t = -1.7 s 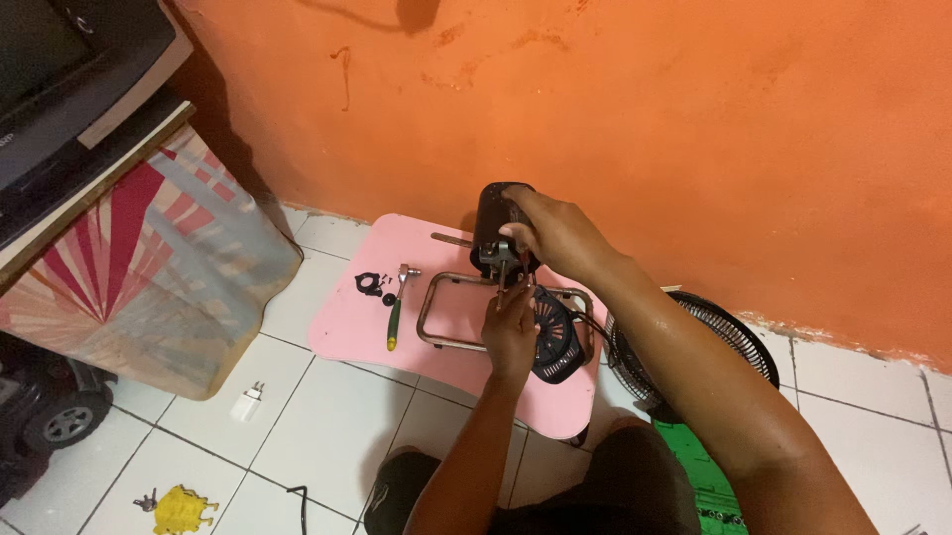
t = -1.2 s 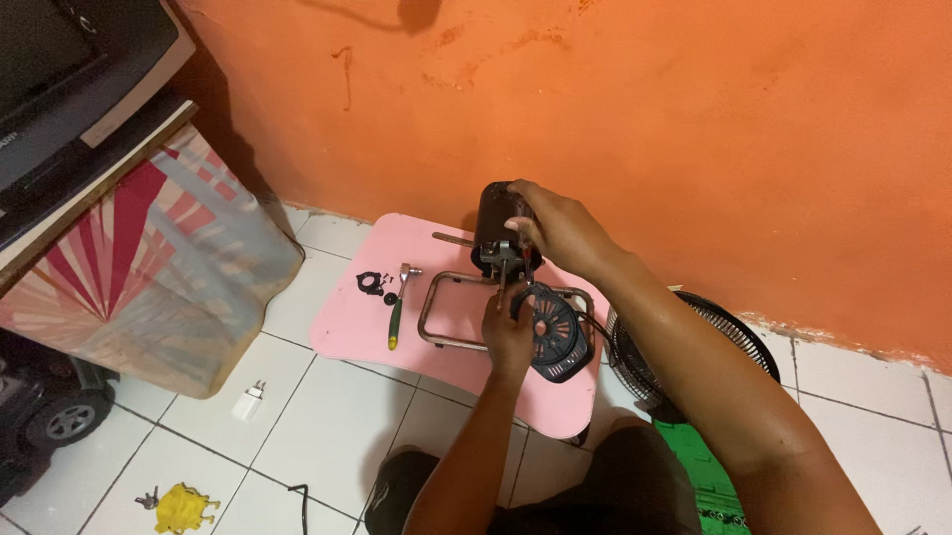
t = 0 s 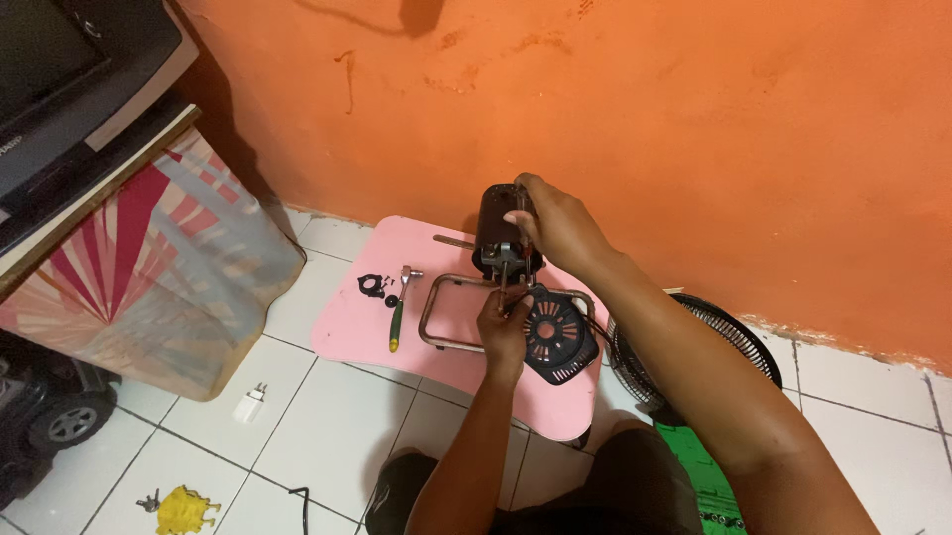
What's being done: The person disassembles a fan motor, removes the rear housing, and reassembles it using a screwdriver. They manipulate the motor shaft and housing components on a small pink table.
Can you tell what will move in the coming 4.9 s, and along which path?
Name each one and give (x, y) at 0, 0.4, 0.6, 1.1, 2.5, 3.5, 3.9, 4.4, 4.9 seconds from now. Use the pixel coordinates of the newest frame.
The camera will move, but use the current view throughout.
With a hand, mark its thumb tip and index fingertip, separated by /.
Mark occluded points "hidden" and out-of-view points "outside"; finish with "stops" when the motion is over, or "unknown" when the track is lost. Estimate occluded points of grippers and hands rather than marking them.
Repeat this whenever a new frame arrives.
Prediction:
red-handled screwdriver: (527, 238) (520, 246) (523, 244) (539, 240) (577, 318) hidden hidden hidden hidden
black vented motor cover: (558, 336) (560, 339) (558, 339) (561, 339) (541, 356) (540, 356) (546, 355) (538, 360) (534, 349)
left hand: (529, 298)/(524, 288) (535, 299)/(532, 289) (535, 299)/(532, 290) (534, 300)/(529, 285) (523, 312)/(523, 299) (532, 313)/(532, 298) (535, 313)/(535, 299) (527, 313)/(522, 302) (500, 296)/(508, 294)
right hand: (509, 217)/(524, 182) (499, 223)/(505, 191) (505, 221)/(513, 198) (530, 217)/(544, 187) (573, 323)/(579, 322) (550, 299)/(542, 299) stops

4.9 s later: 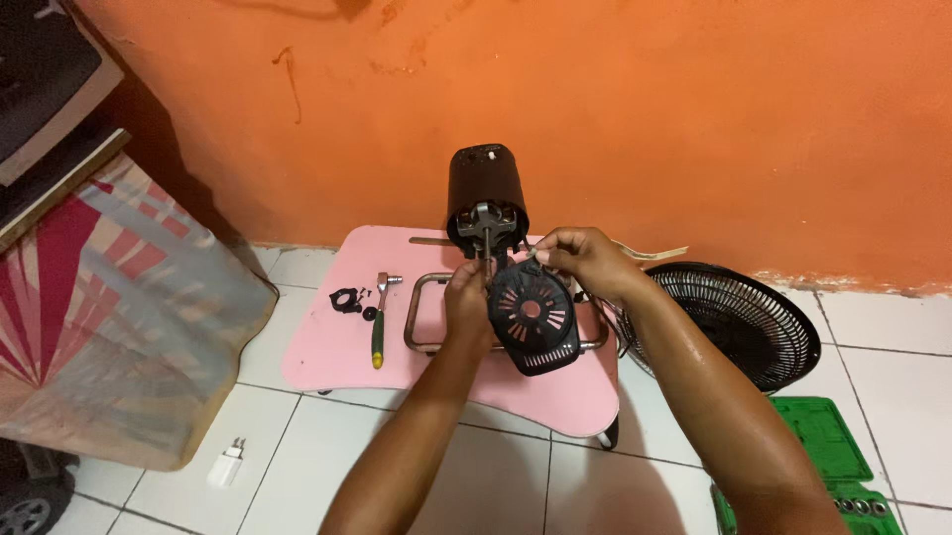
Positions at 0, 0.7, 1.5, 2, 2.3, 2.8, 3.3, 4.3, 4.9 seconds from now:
black vented motor cover: (533, 317) (528, 303) (529, 318) (513, 322) (502, 318) (500, 304) (499, 299) (487, 277) (510, 287)
left hand: (484, 265)/(493, 261) (485, 276)/(503, 275) (473, 268)/(494, 278) (496, 286)/(504, 288) (488, 277)/(502, 283) (491, 272)/(506, 278) (489, 270)/(503, 273) (480, 277)/(484, 289) (517, 328)/(508, 290)
right hand: (540, 255)/(538, 259) (545, 238)/(538, 242) (539, 253)/(539, 257) (539, 261)/(535, 266) (545, 257)/(533, 254) (547, 259)/(537, 259) (549, 261)/(536, 263) (532, 277)/(533, 261) (545, 267)/(534, 272)

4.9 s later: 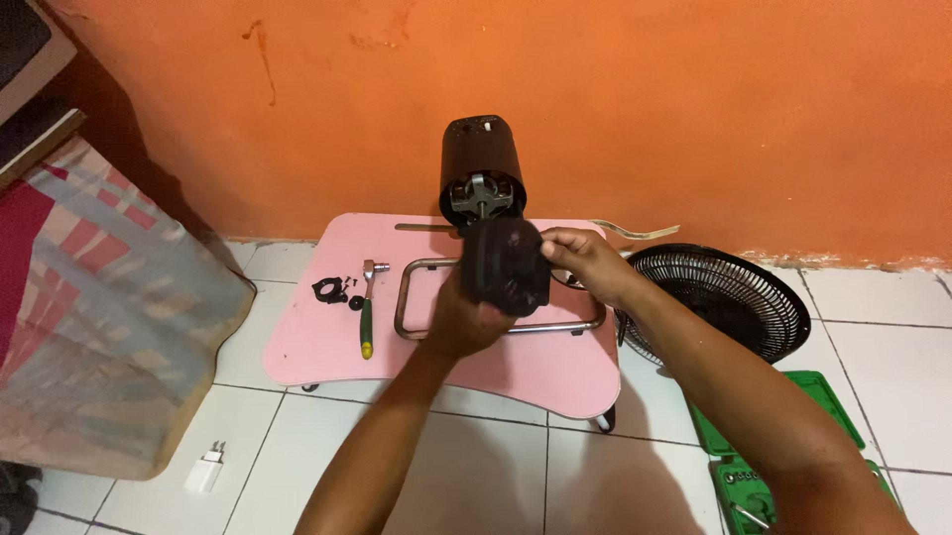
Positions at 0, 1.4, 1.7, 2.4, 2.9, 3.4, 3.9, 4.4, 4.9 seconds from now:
black vented motor cover: (506, 266) (560, 209) (558, 202) (559, 196) (543, 198) (551, 193) (560, 191) (573, 188) (568, 197)
left hand: (516, 306)/(505, 267) (510, 235)/(514, 254) (515, 233)/(520, 236) (499, 233)/(503, 243) (508, 238)/(507, 265) (507, 221)/(505, 236) (502, 239)/(522, 247) (509, 233)/(532, 244) (514, 231)/(529, 257)
right hand: (541, 245)/(529, 251) (592, 216)/(554, 217) (587, 215)/(555, 209) (590, 210)/(562, 208) (569, 210)/(547, 213) (575, 199)/(536, 210) (578, 204)/(551, 201) (567, 220)/(568, 205) (560, 229)/(559, 217)

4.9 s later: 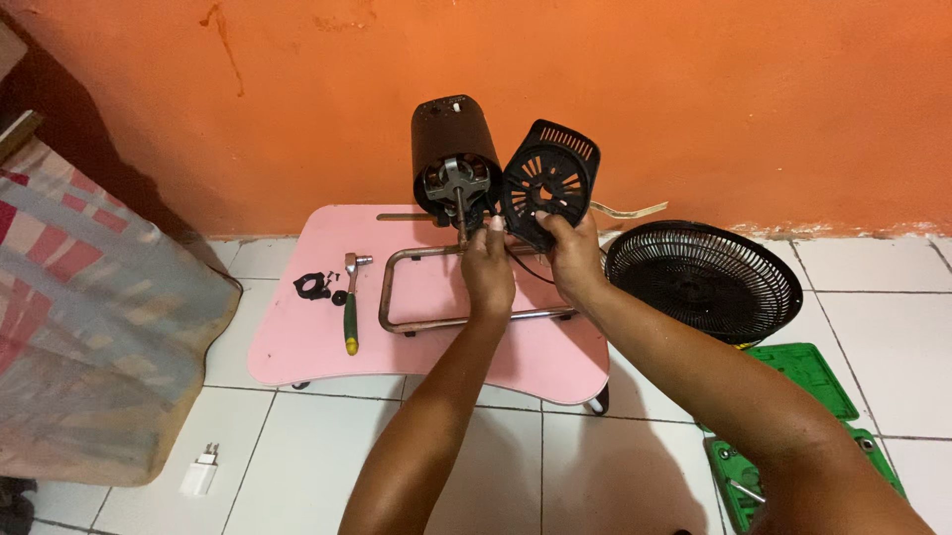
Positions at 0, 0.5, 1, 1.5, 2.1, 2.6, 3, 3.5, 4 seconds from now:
black vented motor cover: (549, 181) (551, 180) (542, 175) (552, 175) (541, 177) (531, 174) (523, 171) stops
left hand: (495, 218)/(512, 245) (499, 228)/(504, 238) (505, 232)/(501, 241) (498, 231)/(513, 244) (504, 224)/(517, 235) (506, 239)/(498, 226) (506, 241)/(494, 223) (472, 249)/(460, 231) (490, 265)/(483, 255)
right hand: (542, 215)/(541, 202) (545, 210)/(540, 201) (545, 199)/(541, 193) (554, 202)/(554, 192) (550, 203)/(547, 193) (530, 203)/(545, 182) (507, 222)/(529, 177) stops

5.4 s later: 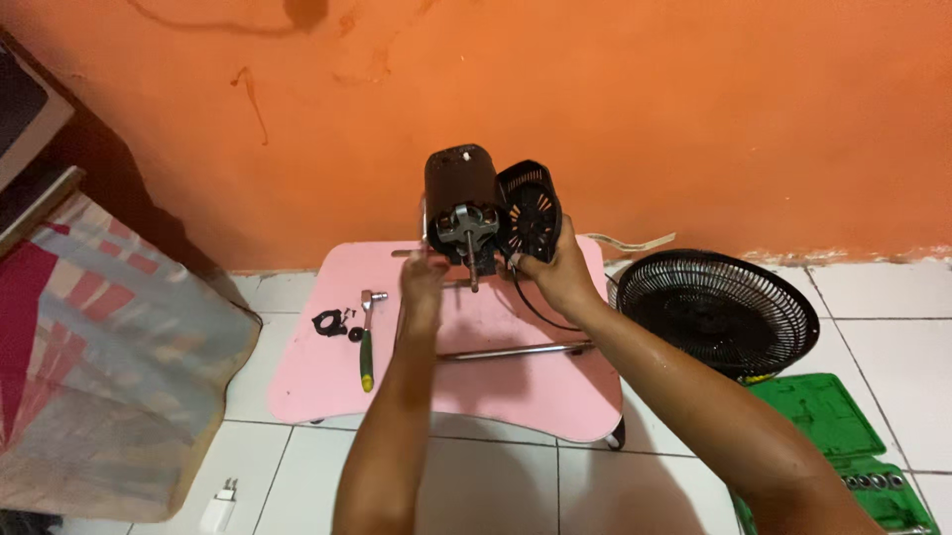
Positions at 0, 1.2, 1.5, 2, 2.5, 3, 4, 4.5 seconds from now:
red-handled screwdriver: (424, 230) hidden hidden (436, 297) (434, 330) stops
black vented motor cover: (530, 213) (491, 206) (492, 215) (511, 223) (506, 223) (502, 212) (505, 203) (495, 190)
black fan motor on metal stand: (463, 211) (434, 219) (429, 229) stops
left hand: (432, 259)/(436, 261) (395, 260)/(404, 234) (404, 257)/(417, 251) (442, 322)/(448, 331) (459, 335)/(459, 345) (494, 313)/(496, 325) (499, 272)/(500, 269) (502, 275)/(491, 254)
right hand: (517, 257)/(535, 218) (485, 254)/(502, 215) (489, 264)/(499, 228) (498, 263)/(509, 236) (489, 265)/(508, 236) (499, 249)/(506, 224) (508, 237)/(518, 211) (500, 234)/(506, 211)

